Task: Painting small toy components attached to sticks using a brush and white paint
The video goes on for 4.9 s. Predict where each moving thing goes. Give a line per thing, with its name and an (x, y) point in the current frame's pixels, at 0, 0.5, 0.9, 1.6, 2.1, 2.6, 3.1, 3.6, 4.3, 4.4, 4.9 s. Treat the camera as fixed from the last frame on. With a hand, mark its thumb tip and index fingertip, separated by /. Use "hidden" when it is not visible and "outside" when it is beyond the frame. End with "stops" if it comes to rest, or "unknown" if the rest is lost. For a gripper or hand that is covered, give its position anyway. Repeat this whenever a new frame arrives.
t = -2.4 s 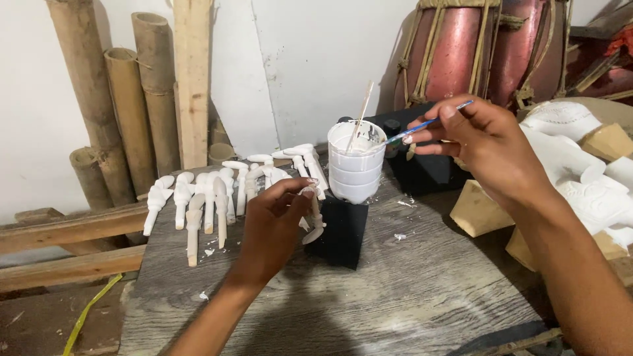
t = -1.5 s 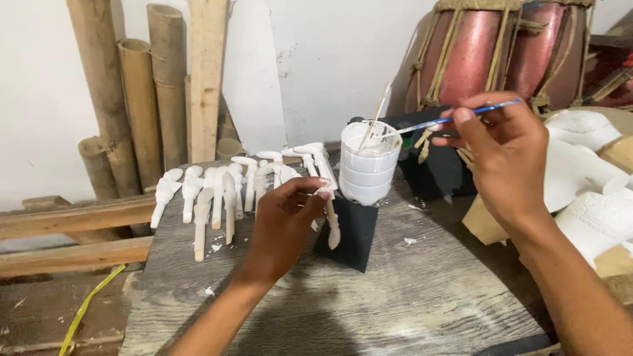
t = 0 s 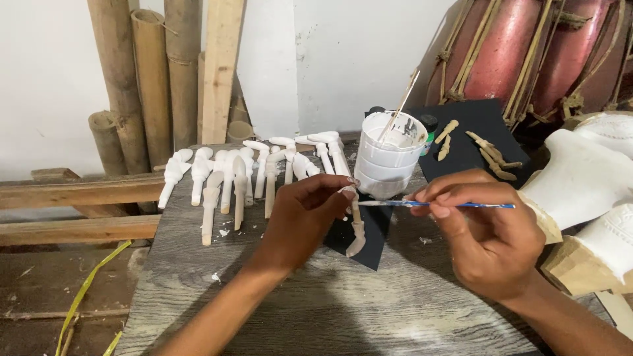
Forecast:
blue-handled paintbrush: (433, 204) (433, 215) (435, 214) (445, 202) (449, 203) (454, 210) (455, 202) (448, 205) (443, 215) (436, 213) (417, 214)
carved wooden puppet arm: (357, 223) (356, 223) (355, 223) (362, 228) (364, 228) (364, 229) (365, 230) (365, 231) (359, 221) (356, 217) (348, 211)
left hand: (351, 194)/(357, 185) (348, 192)/(356, 187) (348, 193)/(357, 190) (355, 199)/(365, 193) (355, 204)/(364, 195) (357, 204)/(364, 193) (358, 207)/(364, 195) (357, 207)/(364, 194) (348, 194)/(354, 186) (346, 194)/(354, 181) (336, 186)/(342, 175)
right hand: (442, 207)/(445, 201) (436, 215)/(441, 212) (440, 214)/(443, 210) (452, 200)/(456, 199) (455, 204)/(454, 203) (458, 208)/(465, 205) (464, 202)/(472, 201) (455, 203)/(460, 202) (447, 214)/(445, 211) (439, 213)/(440, 210) (426, 220)/(421, 217)

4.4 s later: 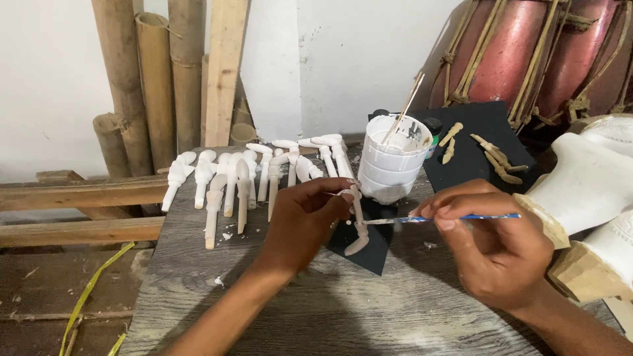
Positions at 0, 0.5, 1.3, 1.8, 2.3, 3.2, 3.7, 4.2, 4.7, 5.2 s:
blue-handled paintbrush: (442, 219) (422, 220) (425, 221) (431, 218) (437, 216) (437, 217) (436, 227) (435, 226) (435, 237) (444, 229)
carved wooden puppet arm: (360, 222) (351, 215) (348, 213) (354, 218) (355, 221) (355, 226) stops
left hand: (349, 198)/(357, 185) (340, 190)/(345, 180) (335, 188)/(343, 180) (344, 192)/(353, 183) (346, 194)/(354, 187) (350, 197)/(353, 191) (349, 197)/(354, 195) (352, 199)/(352, 198) (348, 202)/(346, 199) (351, 203)/(352, 202)
right hand: (445, 218)/(446, 215) (432, 226)/(426, 223) (435, 226)/(430, 226) (450, 226)/(437, 223) (455, 226)/(444, 219) (461, 227)/(449, 220) (451, 241)/(443, 234) (448, 238)/(442, 231) (441, 244)/(438, 242) (461, 236)/(448, 232)

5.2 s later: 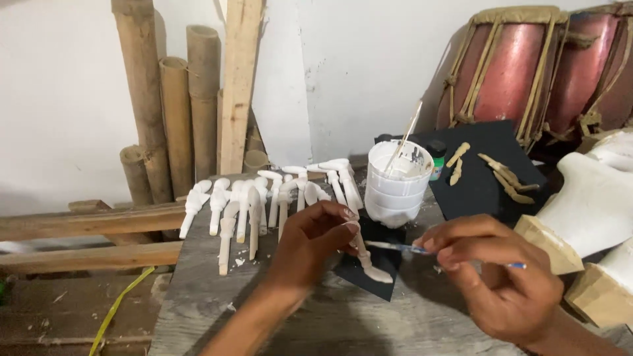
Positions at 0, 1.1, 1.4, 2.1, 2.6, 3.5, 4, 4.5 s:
blue-handled paintbrush: (443, 253) (439, 246) (444, 247) (440, 238) (441, 245) (434, 253) (426, 259) (424, 265)
left hand: (356, 227)/(357, 226) (352, 219)/(356, 223) (350, 216)/(352, 218) (354, 223)/(358, 223) stops
right hand: (459, 261)/(448, 256) (450, 253)/(445, 248) (457, 252)/(449, 248) (453, 243)/(452, 246) (452, 248)/(450, 251) (446, 263)/(446, 264) (434, 268)/(428, 263) (442, 277)/(432, 276)

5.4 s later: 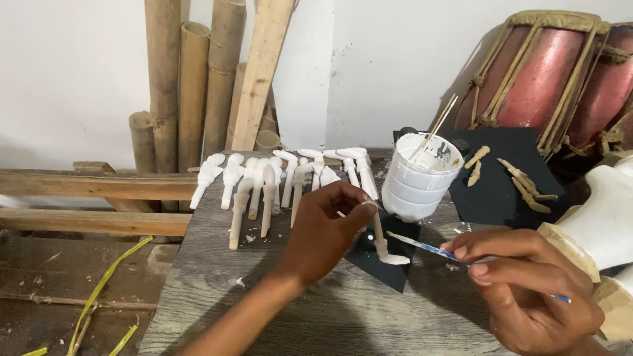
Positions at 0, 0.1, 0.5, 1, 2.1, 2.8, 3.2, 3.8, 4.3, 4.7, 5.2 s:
blue-handled paintbrush: (473, 264) (472, 267) (473, 271) (473, 268) (465, 271) (474, 261) (467, 268) (467, 266) (461, 266) (484, 248) (516, 160)
carved wooden puppet arm: (380, 239) (381, 243) (381, 247) (379, 250) (389, 250) (385, 254) (382, 254) (380, 255) (380, 249) (382, 239) (382, 231)
left hand: (374, 207)/(370, 213) (375, 208)/(370, 213) (380, 214)/(378, 209) (379, 217)/(381, 223) (380, 223)/(382, 227) (390, 227)/(387, 235) (390, 226)/(383, 236) (389, 226)/(386, 234) (388, 218)/(385, 226) (384, 209)/(381, 214) (387, 207)/(379, 208)
right hand: (485, 274)/(481, 265) (485, 278)/(480, 270) (488, 283)/(480, 273) (486, 277)/(478, 271) (471, 279)/(467, 274) (480, 266)/(475, 260) (471, 275)/(468, 271) (474, 274)/(467, 272) (469, 276)/(463, 273) (503, 257)/(496, 255) (497, 164)/(493, 160)

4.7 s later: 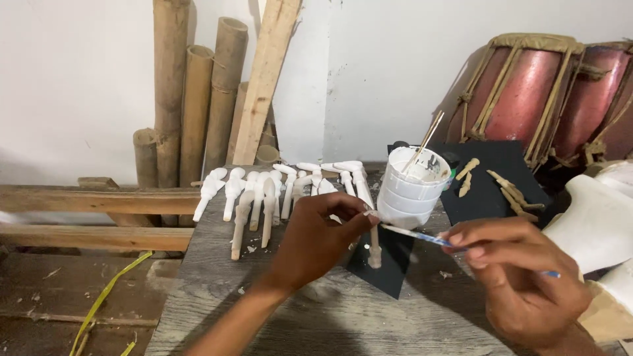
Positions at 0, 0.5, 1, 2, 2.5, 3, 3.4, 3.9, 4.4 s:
blue-handled paintbrush: (465, 248) (489, 168) (412, 152) (472, 122) (479, 219) (466, 234) (460, 250) (462, 242) (467, 250)
carved wooden puppet arm: (375, 243) (375, 237) (370, 231) (373, 238) (375, 243) (378, 248) stops
left hand: (376, 215)/(373, 220) (379, 214)/(372, 215) (365, 204)/(359, 201) (375, 216)/(367, 216) (374, 215)/(369, 218) (380, 220)/(373, 223) (375, 218)/(368, 223) (378, 220)/(368, 228) (379, 219)/(373, 231)
right hand: (482, 256)/(476, 254) (472, 171)/(469, 168) (411, 173)/(412, 174) (490, 104)/(490, 102) (496, 212)/(499, 206) (480, 238)/(484, 227) (469, 251)/(472, 244) (476, 248)/(473, 239) (481, 252)/(481, 245)

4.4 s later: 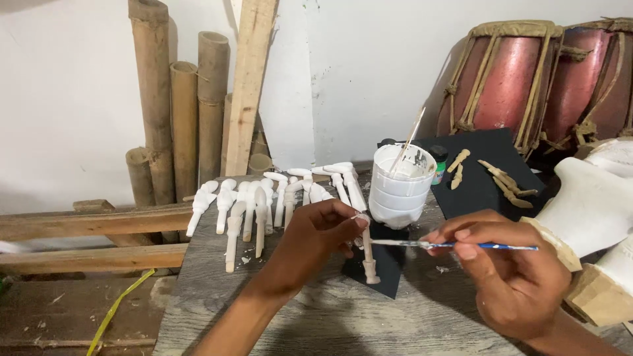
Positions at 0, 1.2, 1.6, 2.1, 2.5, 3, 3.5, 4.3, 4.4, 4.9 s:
blue-handled paintbrush: (453, 244) (453, 244) (452, 250) (451, 245) (452, 251) (438, 246) (440, 251) (445, 254) (442, 249) (461, 245)
right hand: (467, 246)/(466, 238) (467, 244)/(468, 238) (463, 248)/(463, 241) (465, 244)/(463, 238) (462, 250)/(464, 244) (457, 248)/(454, 241) (454, 252)/(451, 244) (458, 256)/(453, 249) (460, 256)/(452, 248) (478, 246)/(473, 238)

